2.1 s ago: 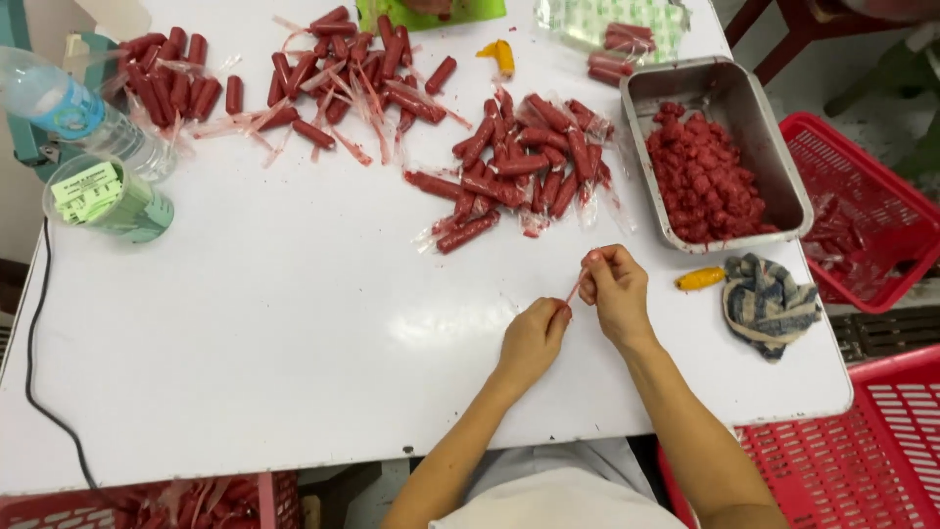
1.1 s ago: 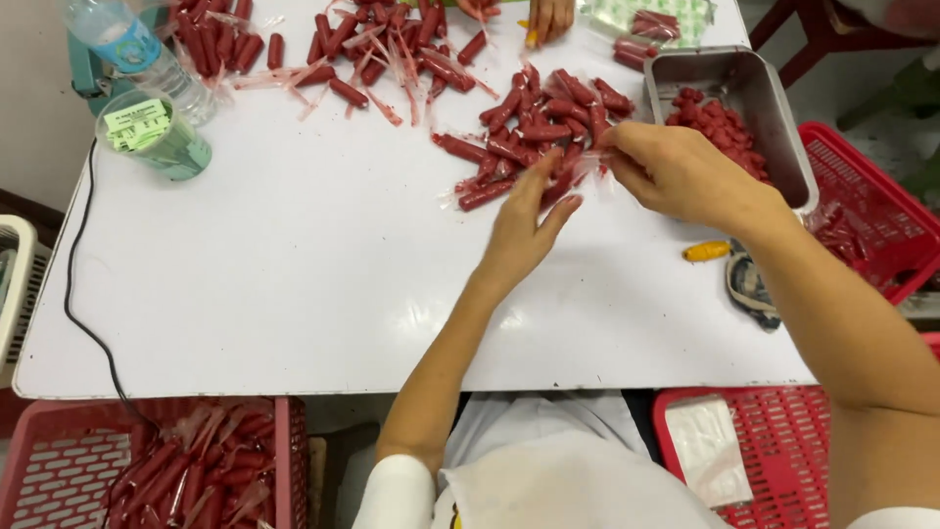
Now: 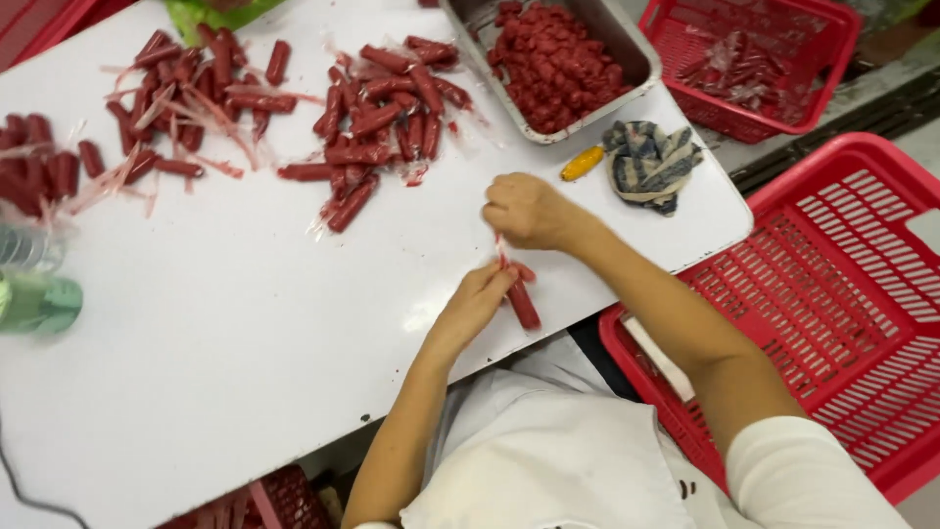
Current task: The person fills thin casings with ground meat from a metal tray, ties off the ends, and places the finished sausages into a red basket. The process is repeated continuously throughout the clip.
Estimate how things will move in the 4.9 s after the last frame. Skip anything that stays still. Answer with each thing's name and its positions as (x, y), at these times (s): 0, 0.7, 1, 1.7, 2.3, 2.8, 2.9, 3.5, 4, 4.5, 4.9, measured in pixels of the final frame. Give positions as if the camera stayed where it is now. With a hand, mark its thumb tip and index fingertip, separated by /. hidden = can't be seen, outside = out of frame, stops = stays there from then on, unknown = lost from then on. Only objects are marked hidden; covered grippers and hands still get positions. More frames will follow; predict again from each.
red sausage in clear casing: (521, 301) (420, 277) (459, 294) (431, 283) (456, 260) (278, 393) (204, 492) hidden hidden hidden hidden
red sausage in clear casing: hidden hidden hidden hidden hidden hidden hidden (447, 292) (391, 312) (386, 308) (430, 277)
left hand: (518, 267)/(532, 276) (426, 293)/(423, 283) (455, 269)/(452, 266) (422, 276)/(424, 279) (460, 257)/(449, 245) (289, 376)/(289, 371) (234, 458)/(212, 461) (456, 245)/(465, 256) (399, 298)/(408, 307) (390, 312)/(392, 303) (432, 286)/(426, 284)
right hand: (487, 216)/(500, 221) (433, 290)/(442, 291) (468, 265)/(463, 267) (436, 270)/(422, 265) (465, 236)/(464, 240) (400, 160)/(390, 145) (391, 155)/(386, 145) (475, 234)/(476, 234) (386, 251)/(394, 258) (415, 285)/(421, 298) (446, 266)/(435, 273)

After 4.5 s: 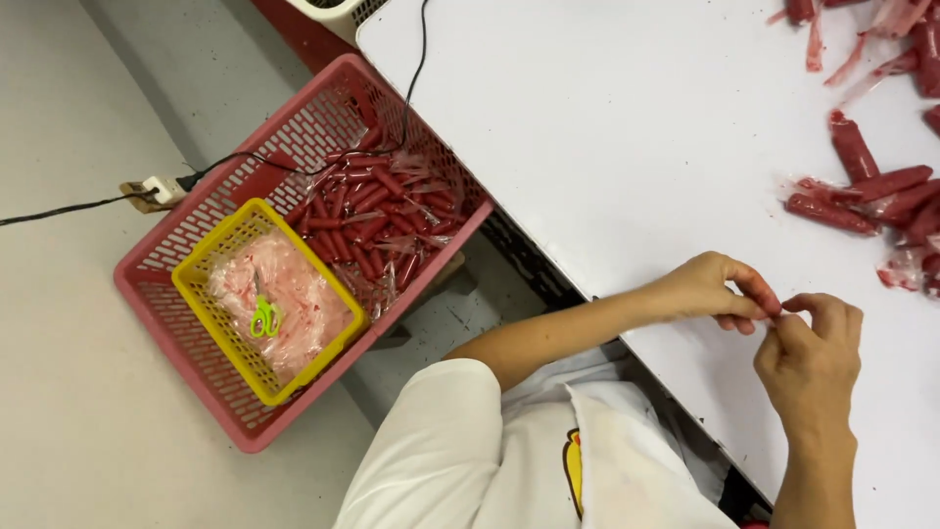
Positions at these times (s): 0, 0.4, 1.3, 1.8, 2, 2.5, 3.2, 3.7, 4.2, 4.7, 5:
red sausage in clear casing: (752, 300) (803, 338) (809, 359) (777, 339) (660, 263) hidden hidden hidden hidden hidden hidden
red sausage in clear casing: hidden hidden hidden hidden hidden hidden (849, 268) (810, 387) (825, 341) (914, 445) (927, 428)
left hand: (767, 313)/(774, 310) (802, 348)/(793, 335) (828, 349)/(821, 361) (802, 343)/(792, 345) (674, 270)/(678, 269) (864, 200)/(897, 207) (836, 279)/(841, 268) (870, 395)/(835, 407) (835, 334)/(825, 342) outside outside
right hand: (790, 325)/(778, 336) (816, 351)/(806, 341) (818, 356)/(816, 354) (873, 324)/(865, 328) (797, 284)/(770, 295) (790, 317)/(780, 318) (811, 335)/(829, 299) (920, 387)/(915, 373) (834, 345)/(853, 331) outside outside

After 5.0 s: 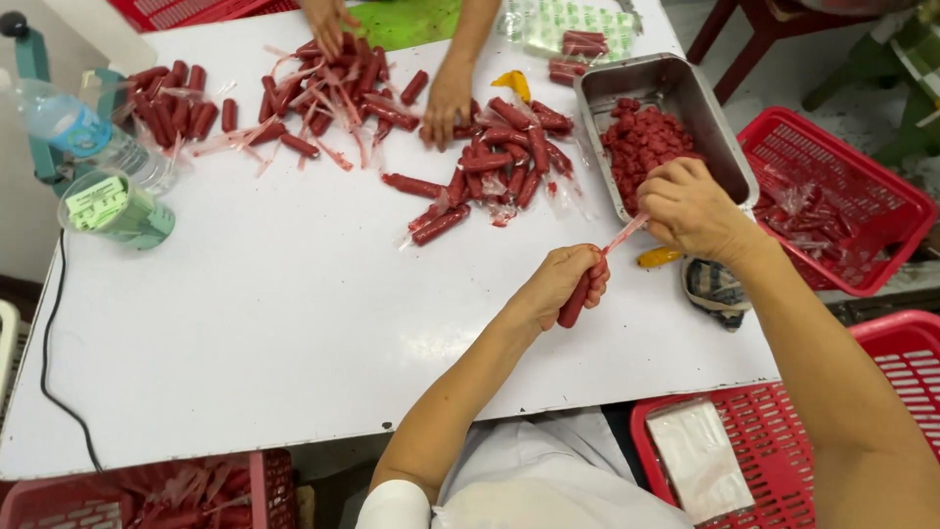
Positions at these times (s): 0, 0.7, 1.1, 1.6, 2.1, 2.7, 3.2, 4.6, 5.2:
red sausage in clear casing: (576, 295) (454, 321) (482, 313) (489, 310) (492, 339) (481, 323) (454, 318) hidden hidden
red sausage in clear casing: hidden hidden hidden hidden hidden hidden hidden (499, 362) (502, 313)
left hand: (602, 258)/(596, 273) (458, 322)/(464, 327) (493, 313)/(493, 301) (484, 309)/(478, 312) (490, 311)/(487, 314) (497, 309)/(486, 315) (462, 306)/(468, 304) (512, 336)/(512, 346) (506, 327)/(508, 314)
right hand: (638, 215)/(650, 211) (500, 303)/(493, 303) (511, 313)/(506, 317) (495, 312)/(489, 294) (505, 309)/(495, 301) (498, 298)/(495, 301) (493, 230)/(494, 238) (509, 282)/(515, 293) (521, 322)/(522, 324)

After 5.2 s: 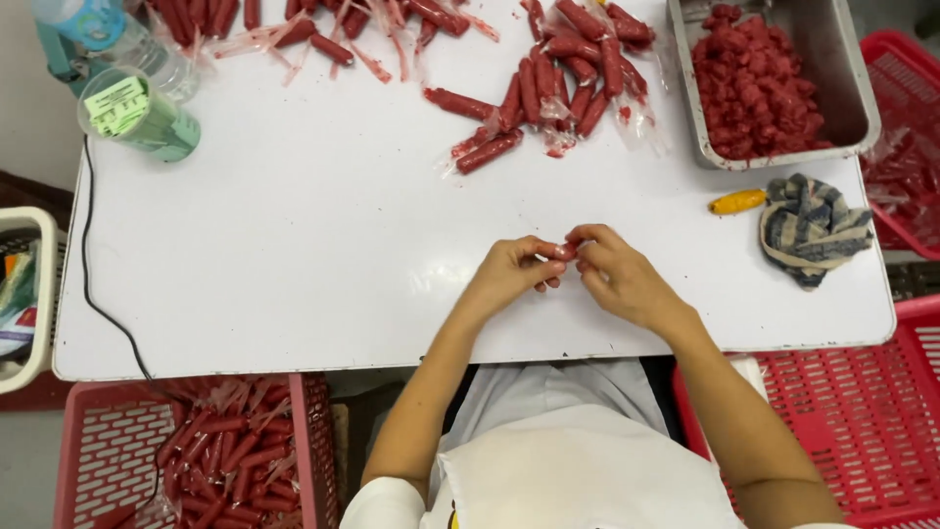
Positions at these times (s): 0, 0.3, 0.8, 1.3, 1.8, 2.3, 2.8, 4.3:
red sausage in clear casing: (560, 254) (563, 278) (534, 267) (564, 246) (508, 245) hidden hidden hidden
red sausage in clear casing: hidden hidden hidden hidden hidden (519, 167) (577, 270) (564, 262)
left hand: (562, 270)/(564, 256) (577, 259)/(568, 257) (528, 246)/(529, 246) (579, 240)/(572, 240) (522, 230)/(529, 230) (408, 252)/(391, 222) (598, 250)/(609, 229) (563, 250)/(563, 243)
right hand: (580, 266)/(582, 268) (585, 253)/(576, 259) (549, 249)/(543, 237) (577, 219)/(572, 230) (557, 142)/(558, 146) (528, 151)/(532, 148) (631, 236)/(596, 218) (589, 250)/(581, 262)

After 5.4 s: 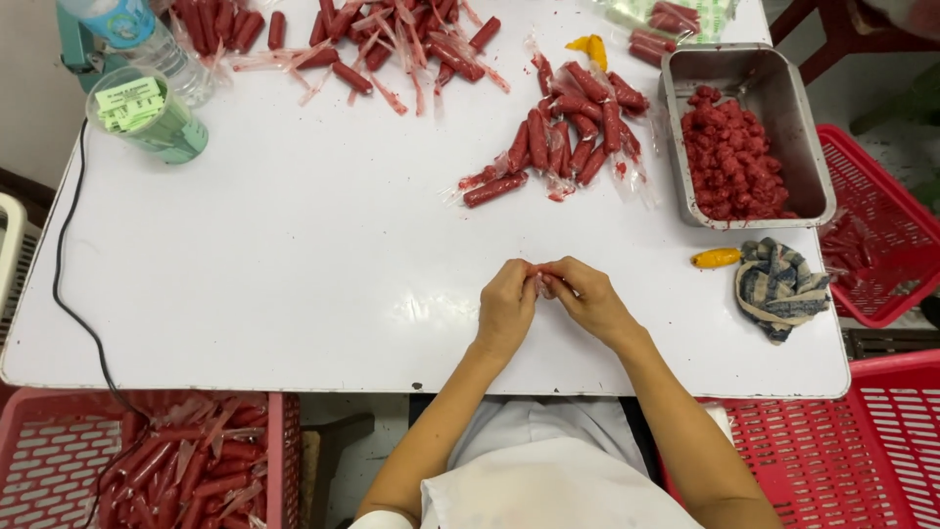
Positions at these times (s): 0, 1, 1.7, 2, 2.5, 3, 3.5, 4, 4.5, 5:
red sausage in clear casing: (536, 284) (361, 305) hidden hidden hidden hidden hidden hidden hidden hidden
red sausage in clear casing: (611, 125) (606, 121) (618, 286) (599, 295) (556, 304) (602, 323) (574, 323) (551, 293) (589, 265) (559, 291)
left hand: (534, 275)/(534, 279) (370, 298)/(373, 294) (637, 265)/(634, 258) (607, 308)/(605, 294) (566, 284)/(578, 294) (631, 293)/(624, 307) (601, 293)/(590, 308) (564, 289)/(565, 291) (574, 297)/(568, 288) (553, 291)/(546, 291)
right hand: (546, 280)/(538, 271) (597, 139)/(614, 122) (623, 311)/(626, 292) (625, 276)/(609, 264) (602, 285)/(582, 254) (630, 297)/(645, 303) (650, 252)/(663, 253) (682, 216)/(671, 185) (576, 311)/(568, 304) (562, 290)/(555, 292)

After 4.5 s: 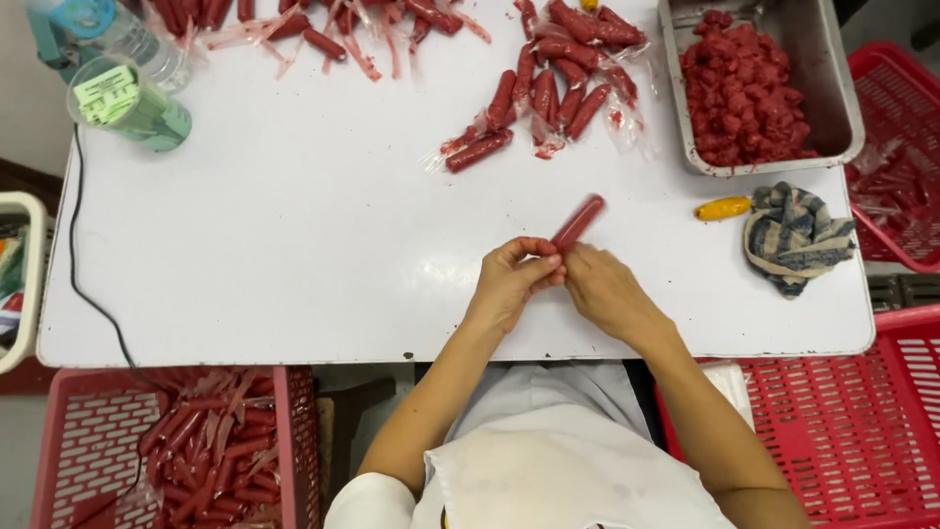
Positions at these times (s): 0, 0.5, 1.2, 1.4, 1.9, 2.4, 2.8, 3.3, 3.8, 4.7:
red sausage in clear casing: (577, 223) (544, 253) (525, 265) (528, 268) (547, 247) (217, 393) hidden hidden hidden hidden
red sausage in clear casing: hidden hidden hidden hidden hidden hidden (534, 213) (533, 272) (489, 289) (524, 244)
left hand: (559, 260)/(554, 249) (537, 254)/(531, 254) (523, 255)/(525, 257) (526, 256)/(529, 262) (554, 241)/(557, 247) (238, 372)/(225, 377) (536, 194)/(527, 155) (535, 236)/(557, 249) (502, 261)/(508, 274) (539, 240)/(541, 239)
right hand: (567, 273)/(558, 266) (547, 253)/(541, 255) (536, 257)/(525, 249) (540, 247)/(536, 245) (582, 192)/(577, 197) (539, 103)/(536, 97) (579, 148)/(583, 146) (586, 201)/(559, 184) (505, 266)/(521, 260) (653, 155)/(634, 136)

